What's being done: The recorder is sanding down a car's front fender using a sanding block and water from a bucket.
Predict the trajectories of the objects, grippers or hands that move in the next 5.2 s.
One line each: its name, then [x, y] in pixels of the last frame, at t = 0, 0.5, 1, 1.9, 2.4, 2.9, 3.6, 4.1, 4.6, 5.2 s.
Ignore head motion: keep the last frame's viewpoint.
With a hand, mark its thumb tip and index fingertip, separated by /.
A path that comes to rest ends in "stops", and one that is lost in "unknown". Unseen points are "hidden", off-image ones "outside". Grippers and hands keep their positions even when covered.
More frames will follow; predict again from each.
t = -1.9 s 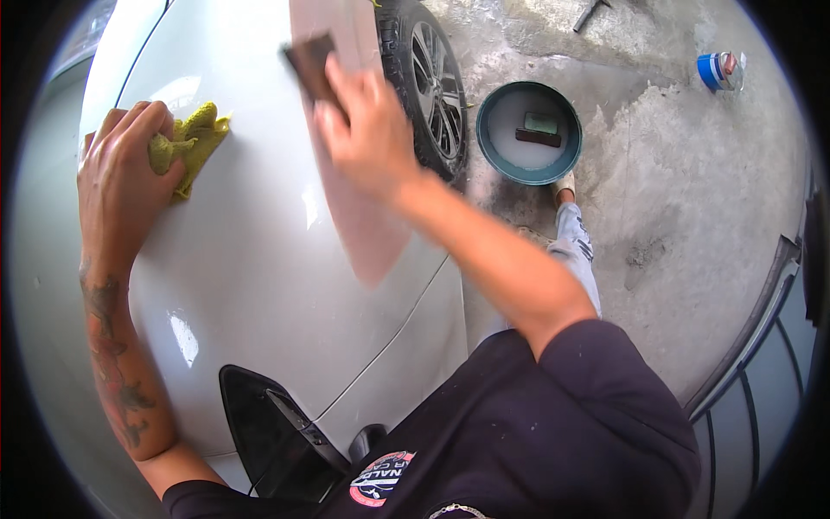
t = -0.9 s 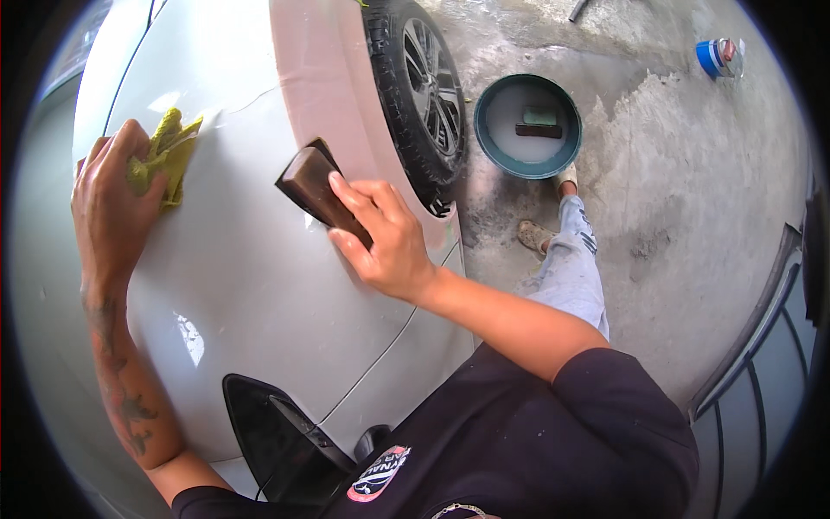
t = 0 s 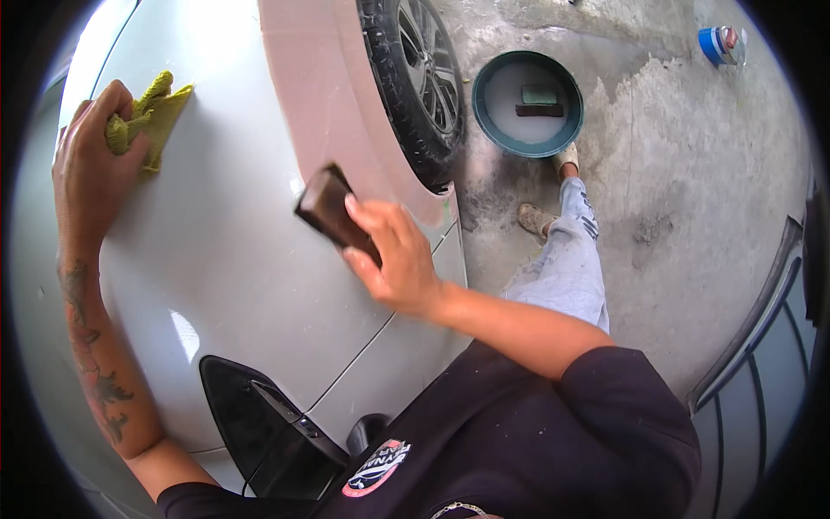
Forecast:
brown sanding block wrapped in sandpaper: [337, 214] [373, 145] [351, 151] [305, 124] [290, 51] outside [289, 91] [314, 47] [334, 62] [352, 110]
yellow-green microfiber cloth: [149, 118] [152, 107] [139, 125] [142, 139] [147, 141] [145, 138] [138, 147] [144, 136] [142, 125] [145, 108]
left hand: [121, 129]/[118, 116] [123, 115]/[119, 106] [116, 131]/[108, 122] [120, 153]/[111, 138] [125, 153]/[117, 137] [125, 158]/[115, 141] [120, 163]/[106, 151] [123, 149]/[109, 139] [119, 140]/[109, 127] [122, 117]/[112, 107]
right hand: [355, 246]/[353, 194] [376, 179]/[387, 130] [360, 191]/[368, 139] [311, 152]/[324, 96] [286, 83]/[307, 36] [281, 10]/outside [291, 125]/[305, 65] [310, 74]/[329, 31] [334, 91]/[350, 46] [362, 140]/[365, 95]

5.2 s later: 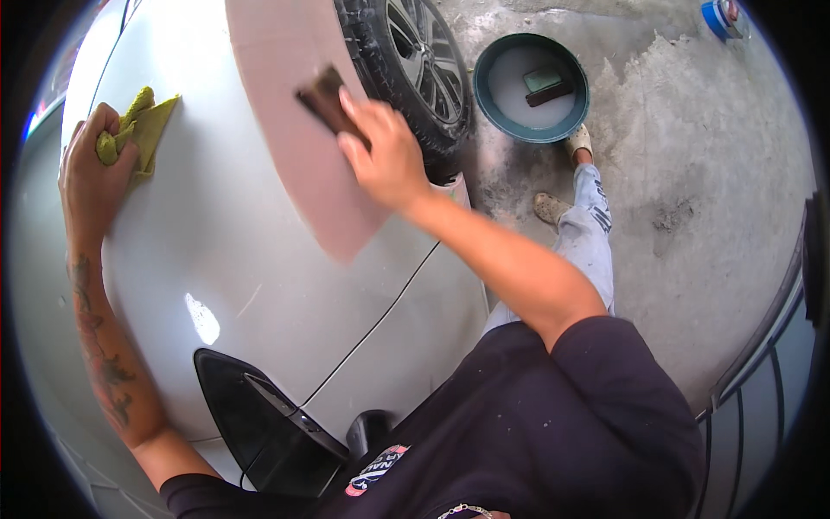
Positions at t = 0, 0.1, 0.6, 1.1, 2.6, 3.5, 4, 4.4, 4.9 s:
brown sanding block wrapped in sandpaper: [333, 108] [352, 198] [319, 86] outside [726, 294] hidden hidden outside outside
yellow-green microfiber cloth: [137, 128] [136, 131] [146, 125] [151, 113] [426, 264] hidden hidden outside outside
left hand: [117, 139]/[108, 132] [116, 142]/[107, 136] [123, 135]/[115, 126] [136, 109]/[122, 100] [457, 252]/[448, 242] unknown
right hand: [347, 137]/[344, 91] [371, 223]/[361, 179] [326, 116]/[329, 68] [302, 39]/[317, 2] [718, 292]/[720, 285] unknown

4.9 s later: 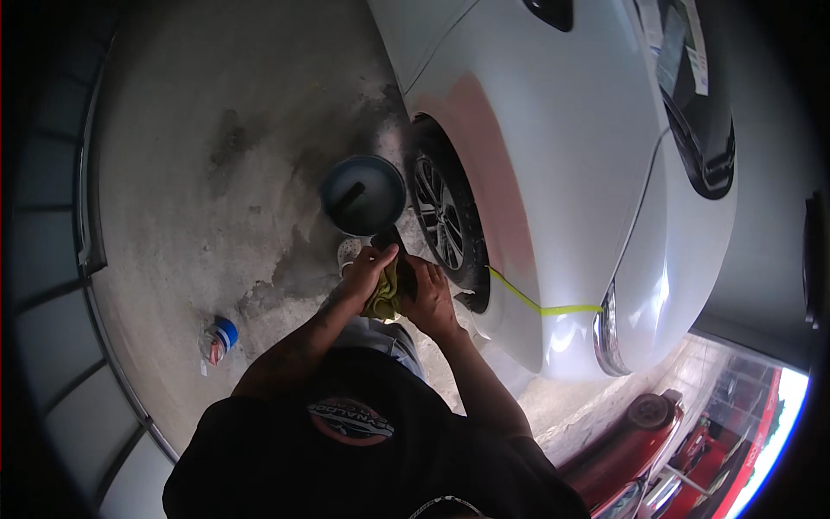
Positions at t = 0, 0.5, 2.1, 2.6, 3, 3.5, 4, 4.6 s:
brown sanding block wrapped in sandpaper: [399, 262] [378, 218] [398, 169] [496, 205] [503, 205] [505, 201] [499, 189] [502, 184]
yellow-green microfiber cloth: [384, 293] [383, 244] [425, 142] [658, 181] [622, 187] [628, 190] stops
left hand: [395, 249]/[385, 253] [377, 216]/[369, 214] [395, 164]/[394, 157] [502, 206]/[481, 179] [512, 206]/[490, 184] [509, 202]/[484, 177] [497, 194]/[476, 163] [503, 188]/[484, 160]
right hand: [405, 288]/[410, 251] [410, 207]/[391, 217] [419, 146]/[434, 129] [654, 186]/[675, 168] [626, 203]/[638, 183] [633, 204]/[640, 184] stops

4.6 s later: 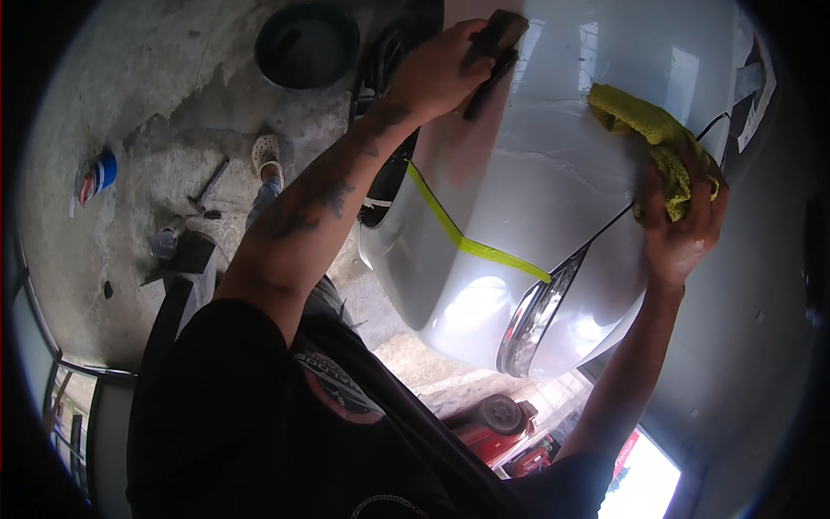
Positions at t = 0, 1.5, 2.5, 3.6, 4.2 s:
brown sanding block wrapped in sandpaper: [490, 58] [479, 96] [480, 95] [480, 33] [500, 127]
yellow-green microfiber cloth: [658, 143] [636, 118] [641, 165] [695, 146] [701, 160]
left hand: [491, 60]/[482, 23] [469, 143]/[465, 96] [477, 144]/[470, 98] [490, 89]/[471, 56] [487, 162]/[482, 112]
right hand: [656, 164]/[683, 143] [651, 133]/[656, 102] [617, 189]/[627, 172] [676, 164]/[683, 144] [679, 171]/[690, 154]

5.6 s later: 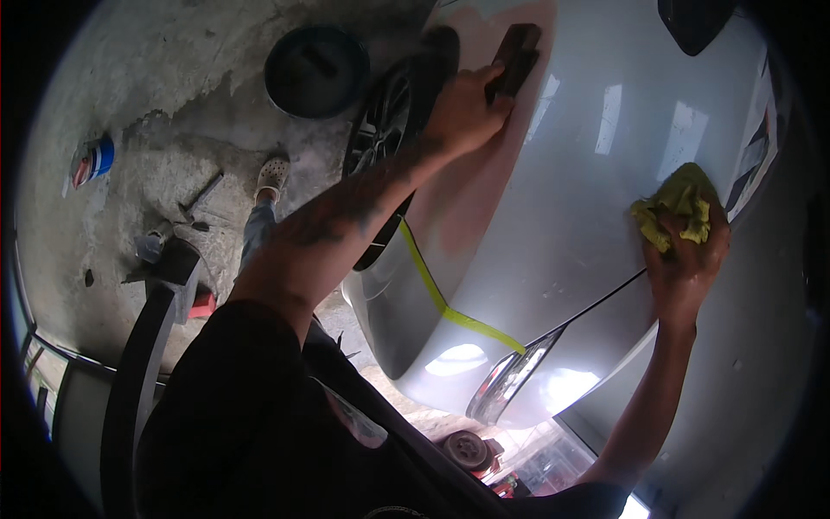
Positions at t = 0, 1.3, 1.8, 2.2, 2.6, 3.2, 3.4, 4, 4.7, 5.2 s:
brown sanding block wrapped in sandpaper: [512, 62] [521, 14] [518, 22] [523, 18] [512, 20] [538, 96] [523, 18] [521, 67] [506, 183] [499, 109]
yellow-green microfiber cloth: [676, 208] [718, 165] [715, 171] [714, 169] [714, 170] [718, 176] [714, 166] [720, 163] [729, 153] [731, 149]
left hand: [506, 121]/[502, 82] [530, 53]/[519, 23] [514, 60]/[509, 28] [524, 55]/[515, 27] [520, 52]/[505, 27] [531, 126]/[532, 70] [527, 54]/[518, 20] [513, 119]/[511, 74] [477, 220]/[490, 174] [489, 158]/[491, 113]
right hand: [655, 233]/[666, 213] [700, 185]/[706, 173] [699, 188]/[708, 174] [695, 187]/[705, 174] [696, 187]/[706, 173] [697, 190]/[708, 178] [695, 183]/[705, 171] [709, 184]/[715, 164] [718, 169]/[726, 148] [720, 163]/[727, 141]

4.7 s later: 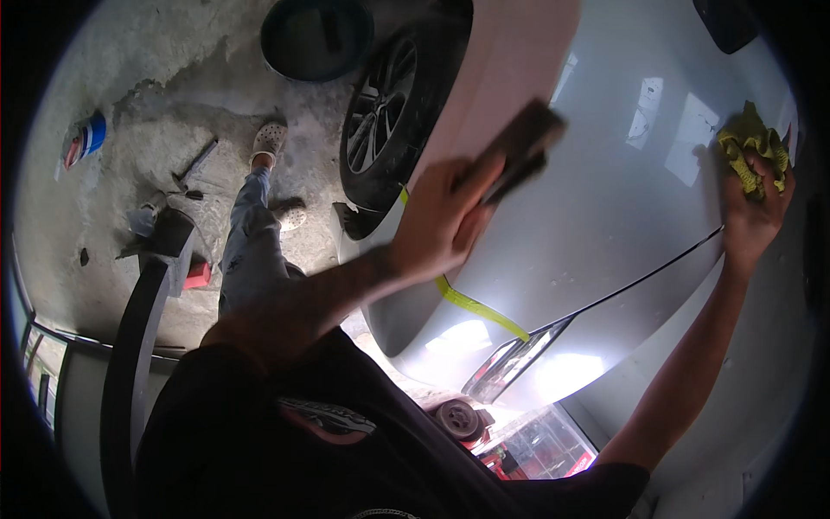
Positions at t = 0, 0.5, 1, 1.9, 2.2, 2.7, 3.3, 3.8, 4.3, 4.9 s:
brown sanding block wrapped in sandpaper: [516, 153] [511, 72] [491, 68] [481, 177] [475, 111] [507, 148] [527, 84] [521, 35] outside [514, 14]
yellow-green microfiber cloth: [753, 151] [756, 146] [753, 143] [755, 149] [752, 146] [758, 164] [752, 178] [748, 188] [735, 182] [740, 193]
left hand: [482, 191]/[499, 141] [498, 125]/[502, 76] [480, 131]/[480, 82] [456, 203]/[457, 160] [459, 177]/[459, 129] [474, 194]/[481, 142] [502, 121]/[503, 71] [511, 71]/[499, 26] [517, 19]/outside [523, 28]/[507, 10]
right hand: [741, 164]/[752, 144] [743, 158]/[753, 138] [743, 161]/[751, 140] [744, 166]/[753, 146] [744, 165]/[752, 148] [743, 179]/[752, 167] [740, 192]/[751, 176] [730, 198]/[746, 186] [719, 200]/[740, 184] [716, 210]/[738, 198]

